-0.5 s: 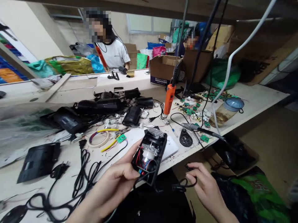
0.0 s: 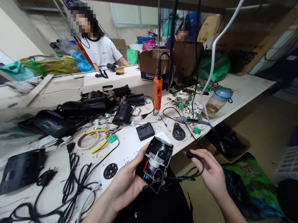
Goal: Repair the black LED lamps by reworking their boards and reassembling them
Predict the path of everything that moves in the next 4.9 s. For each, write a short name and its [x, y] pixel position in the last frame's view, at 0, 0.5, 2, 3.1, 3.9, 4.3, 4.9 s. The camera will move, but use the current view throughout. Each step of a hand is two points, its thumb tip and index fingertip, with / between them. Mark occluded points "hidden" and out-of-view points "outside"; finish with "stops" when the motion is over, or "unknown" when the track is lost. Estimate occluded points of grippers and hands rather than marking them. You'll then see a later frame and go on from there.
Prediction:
black LED lamp body with power cord: [155, 164] [158, 184] [171, 168] [171, 171] [170, 173] [169, 174] [168, 175]
left hand: [148, 153]/[151, 143] [151, 171]/[156, 161] [169, 160]/[173, 163] [165, 162]/[170, 166] [165, 162]/[171, 167] stops
right hand: [194, 158]/[191, 152] [175, 145]/[170, 142] [165, 135]/[159, 139] [162, 135]/[160, 135] stops

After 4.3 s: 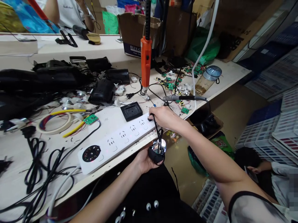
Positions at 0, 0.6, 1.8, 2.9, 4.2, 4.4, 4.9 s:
black LED lamp body with power cord: [157, 151] [156, 152] [155, 153] [92, 131] [89, 146] [87, 147] [86, 150]
left hand: [153, 142]/[158, 147] [153, 143]/[157, 147] [152, 144]/[156, 148] [78, 125]/[90, 122] [75, 134]/[88, 127] [77, 136]/[88, 130] [78, 139]/[92, 130]
right hand: [150, 116]/[151, 117] [151, 116]/[150, 116] [152, 116]/[150, 116] [144, 138]/[142, 145] [101, 122]/[97, 124] [103, 124]/[94, 123] [89, 121]/[99, 128]

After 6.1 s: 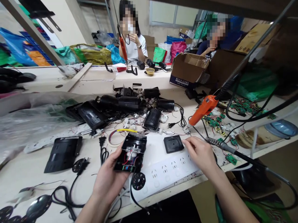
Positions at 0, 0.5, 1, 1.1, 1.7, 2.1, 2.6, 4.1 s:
black LED lamp body with power cord: [131, 153] [117, 173] [112, 189] [111, 180] [112, 182] [118, 175] [125, 168] [129, 163]
curved black lamp cover: [64, 154] [64, 154] [64, 154] [64, 154] [60, 156] [39, 147] [152, 137] [149, 148]
left hand: [124, 150]/[127, 141] [109, 172]/[118, 161] [100, 177]/[110, 168] [102, 178]/[113, 169] [103, 174]/[112, 167] [109, 172]/[119, 168] [117, 165]/[128, 162] [117, 164]/[125, 154]
right hand: [184, 140]/[185, 145] [142, 161]/[140, 165] [35, 141]/[42, 145] [34, 167]/[41, 149] [54, 175]/[55, 148] [37, 170]/[25, 139] [151, 154]/[145, 132] [149, 181]/[143, 187]

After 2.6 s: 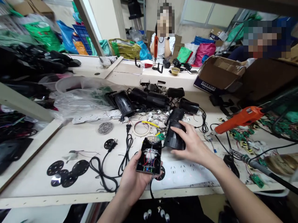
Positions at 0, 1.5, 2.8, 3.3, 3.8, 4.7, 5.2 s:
black LED lamp body with power cord: [150, 157] [155, 152] [162, 156] [160, 156] [153, 158] [151, 162] [161, 172]
curved black lamp cover: [176, 135] [171, 144] [171, 144] [171, 144] [171, 145] [173, 143] [191, 143]
left hand: [143, 151]/[153, 152] [146, 151]/[152, 144] [154, 152]/[164, 153] [154, 151]/[165, 154] [148, 153]/[158, 155] [144, 156]/[159, 161] [154, 165]/[169, 174]
right hand: [173, 150]/[171, 128] [174, 174]/[168, 178] [178, 178]/[169, 173] [178, 177]/[167, 170] [174, 155]/[172, 139] [174, 159]/[171, 133] [191, 159]/[194, 134]

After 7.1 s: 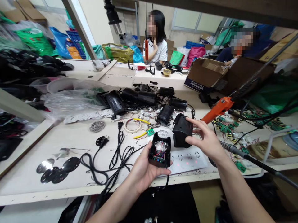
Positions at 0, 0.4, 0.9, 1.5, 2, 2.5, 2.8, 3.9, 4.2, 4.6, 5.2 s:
black LED lamp body with power cord: [160, 150] [157, 149] [157, 149] [158, 155] [158, 155] [159, 155] [159, 156] [160, 156] [161, 156] [153, 149] [160, 149]
curved black lamp cover: [183, 131] [181, 130] [180, 130] [162, 141] [162, 142] [163, 142] [163, 143] [163, 143] [164, 143] [160, 140] [162, 143]
left hand: [153, 142]/[165, 146] [150, 142]/[162, 145] [151, 140]/[162, 143] [154, 142]/[164, 142] [152, 140]/[163, 141] [152, 140]/[162, 141] [153, 140]/[163, 142] [153, 138]/[164, 139] [163, 143]/[166, 141] [153, 138]/[165, 142] [158, 143]/[163, 140]
right hand: [185, 136]/[186, 119] [180, 137]/[183, 120] [179, 137]/[181, 121] [161, 156]/[160, 130] [160, 160]/[159, 131] [161, 159]/[160, 132] [162, 159]/[160, 132] [165, 164]/[160, 133] [164, 163]/[160, 133] [168, 129]/[162, 125] [163, 138]/[165, 126]

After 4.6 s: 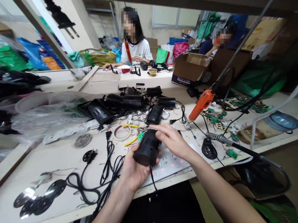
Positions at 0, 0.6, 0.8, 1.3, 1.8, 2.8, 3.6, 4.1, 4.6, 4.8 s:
black LED lamp body with power cord: [144, 155] [149, 155] [155, 155] [185, 149] [199, 159] [188, 212] outside [211, 222] [195, 189] [194, 189]
curved black lamp cover: [149, 145] [150, 148] [156, 148] [186, 141] [200, 150] [197, 214] [200, 209] [209, 205] [192, 179] [190, 178]
left hand: [143, 143]/[155, 145] [146, 148]/[153, 144] [154, 151]/[156, 143] [182, 144]/[187, 134] [196, 154]/[202, 146] [205, 213]/[194, 185] [198, 199]/[195, 197] [207, 197]/[203, 194] [187, 175]/[192, 180] [186, 175]/[191, 180]
right hand: [154, 133]/[149, 128] [150, 143]/[153, 128] [165, 141]/[167, 125] [157, 219]/[155, 210] outside/[186, 199] [231, 222]/outside [207, 159]/[204, 155] [219, 165]/[216, 161] [195, 151]/[191, 151] [195, 151]/[191, 152]

